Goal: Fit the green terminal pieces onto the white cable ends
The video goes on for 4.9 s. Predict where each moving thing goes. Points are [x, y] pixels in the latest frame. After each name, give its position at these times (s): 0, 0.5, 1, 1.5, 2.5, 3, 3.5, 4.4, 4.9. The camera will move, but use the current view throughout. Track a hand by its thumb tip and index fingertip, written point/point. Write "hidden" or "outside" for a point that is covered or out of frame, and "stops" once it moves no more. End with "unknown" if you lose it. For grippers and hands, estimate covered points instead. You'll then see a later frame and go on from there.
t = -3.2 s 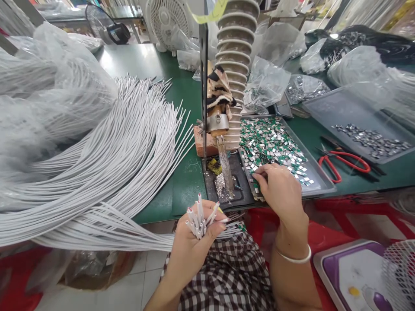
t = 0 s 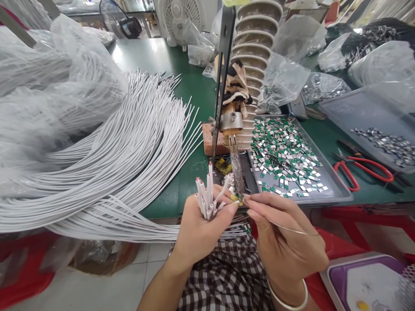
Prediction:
bunch of white cables: [209, 202] [212, 212] [219, 231] [211, 235] [209, 227] [210, 214] [212, 213] [210, 206] [220, 209]
thin solder wire: [287, 228] [286, 221] [290, 243] [287, 241] hidden hidden [282, 220] [294, 229] [283, 220]
green terminal piece: [241, 199] [241, 206] [247, 231] hidden hidden hidden hidden hidden hidden
green terminal piece: hidden hidden hidden hidden [267, 190] [266, 190] [241, 205] stops
left hand: [198, 203]/[197, 214] [201, 213]/[195, 225] [201, 233]/[202, 242] [197, 230]/[203, 247] [199, 223]/[206, 227] [196, 212]/[199, 224] [198, 209]/[205, 220] [196, 204]/[202, 220] [202, 210]/[197, 226]
right hand: [216, 213]/[216, 206] [221, 212]/[215, 202] [211, 233]/[213, 228] [212, 235]/[210, 234] [232, 192]/[226, 192] [231, 188]/[233, 191] [210, 213]/[209, 211] [220, 215]/[217, 207] [217, 209]/[209, 205]

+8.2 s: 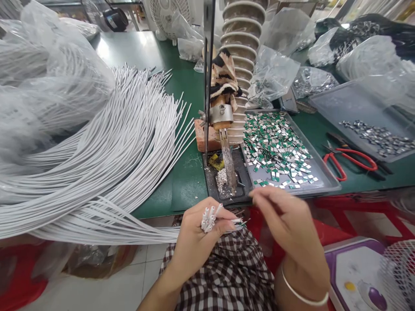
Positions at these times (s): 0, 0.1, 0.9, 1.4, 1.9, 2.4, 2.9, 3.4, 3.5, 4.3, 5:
bunch of white cables: [209, 219] [210, 218] [209, 206] [204, 201] [201, 204] [205, 195] [200, 192] [209, 207] [211, 211] [194, 229] [204, 223]
thin solder wire: [269, 212] [270, 212] [271, 206] [277, 215] [278, 221] [278, 210] [275, 216] [275, 209] [277, 212] [260, 247] [265, 226]
green terminal piece: hidden [259, 180] [237, 198] [236, 193] [235, 196] [234, 193] [232, 191] [235, 203] [238, 204] hidden hidden
left hand: [200, 220]/[202, 223] [200, 220]/[203, 221] [193, 203]/[196, 213] [189, 199]/[194, 212] [189, 201]/[193, 215] [194, 201]/[191, 213] [194, 198]/[191, 209] [197, 210]/[194, 221] [201, 214]/[201, 224] [185, 235]/[196, 216] [198, 226]/[194, 231]
right hand: [224, 194]/[217, 196] [226, 183]/[223, 181] [207, 205]/[204, 200] [213, 204]/[211, 198] [218, 210]/[209, 205] [219, 204]/[211, 197] [211, 206]/[208, 200] [209, 206]/[208, 202] [209, 210]/[210, 208] [192, 237]/[190, 242] [205, 228]/[198, 231]

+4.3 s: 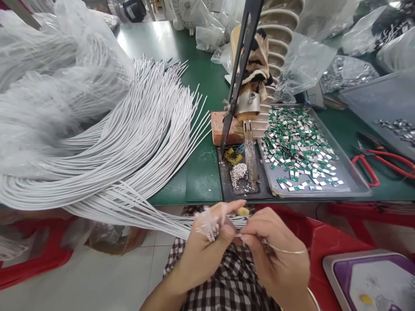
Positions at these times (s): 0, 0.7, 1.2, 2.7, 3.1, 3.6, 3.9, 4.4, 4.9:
bunch of white cables: [209, 225] [220, 219] [212, 216] [223, 197] [219, 195] [230, 200] [223, 187] [218, 190] [221, 212]
thin solder wire: [285, 251] [292, 230] hidden [310, 223] [312, 221] [302, 211] [310, 218] [307, 221] [306, 219]
green terminal piece: hidden hidden hidden [259, 193] [260, 192] [257, 196] [256, 189] [252, 191] [260, 209]
left hand: [201, 229]/[212, 212] [214, 222]/[209, 227] [206, 218]/[205, 221] [208, 196]/[213, 208] [209, 193]/[215, 204] [213, 201]/[213, 214] [211, 194]/[210, 205] [211, 197]/[209, 208] [207, 211]/[214, 222]
right hand: [208, 232]/[206, 237] [221, 224]/[214, 226] [247, 190]/[239, 192] [231, 207]/[231, 201] [228, 206]/[229, 198] [229, 201]/[222, 197] [235, 203]/[232, 196] [231, 209]/[231, 201] [228, 210]/[231, 208]

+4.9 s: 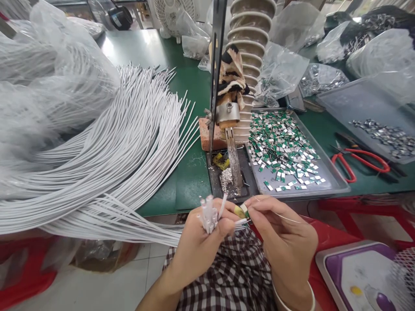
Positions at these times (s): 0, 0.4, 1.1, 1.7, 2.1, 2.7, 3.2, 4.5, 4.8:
bunch of white cables: [209, 216] [217, 229] [220, 228] [216, 218] [216, 213] [212, 212] [208, 204] [205, 194] [213, 200]
thin solder wire: [285, 218] [299, 245] [285, 220] [286, 216] [287, 213] [302, 215] [292, 229] [286, 223] [289, 217]
green terminal piece: hidden hidden hidden [269, 174] [246, 203] [246, 201] [243, 193] [237, 193] [242, 198]
left hand: [195, 217]/[203, 227] [203, 229]/[203, 241] [207, 226]/[207, 231] [201, 215]/[206, 219] [199, 208]/[204, 218] [196, 206]/[200, 220] [195, 201]/[200, 212] [199, 200]/[195, 211] [201, 205]/[197, 217]
right hand: [216, 214]/[218, 212] [215, 231]/[213, 231] [219, 222]/[214, 236] [234, 172]/[233, 175] [216, 206]/[208, 201] [228, 206]/[220, 189] [215, 207]/[213, 199] [214, 209]/[214, 204] [224, 206]/[216, 194]

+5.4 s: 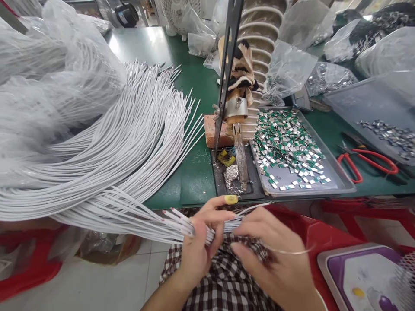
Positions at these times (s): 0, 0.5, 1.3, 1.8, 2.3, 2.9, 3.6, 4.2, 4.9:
bunch of white cables: [182, 227] [219, 234] [217, 219] [220, 213] [213, 204] [215, 203] [211, 196] [220, 194] [208, 190]
thin solder wire: [288, 251] [293, 241] [285, 215] [287, 212] [290, 209] [289, 214] [294, 218] [286, 201] [293, 221]
green terminal piece: hidden hidden hidden [274, 172] [246, 196] [246, 196] [247, 191] [248, 193] [240, 189]
left hand: [163, 218]/[196, 220] [210, 232]/[206, 245] [209, 221]/[209, 228] [205, 211]/[209, 215] [201, 201]/[206, 212] [197, 200]/[202, 212] [200, 195]/[205, 209] [206, 198]/[202, 212] [202, 197]/[197, 208]
right hand: [202, 238]/[202, 234] [215, 230]/[213, 234] [220, 213]/[219, 229] [242, 174]/[236, 173] [213, 204]/[217, 204] [224, 203]/[218, 193] [219, 204]/[221, 199] [228, 197]/[216, 192] [227, 210]/[224, 199]

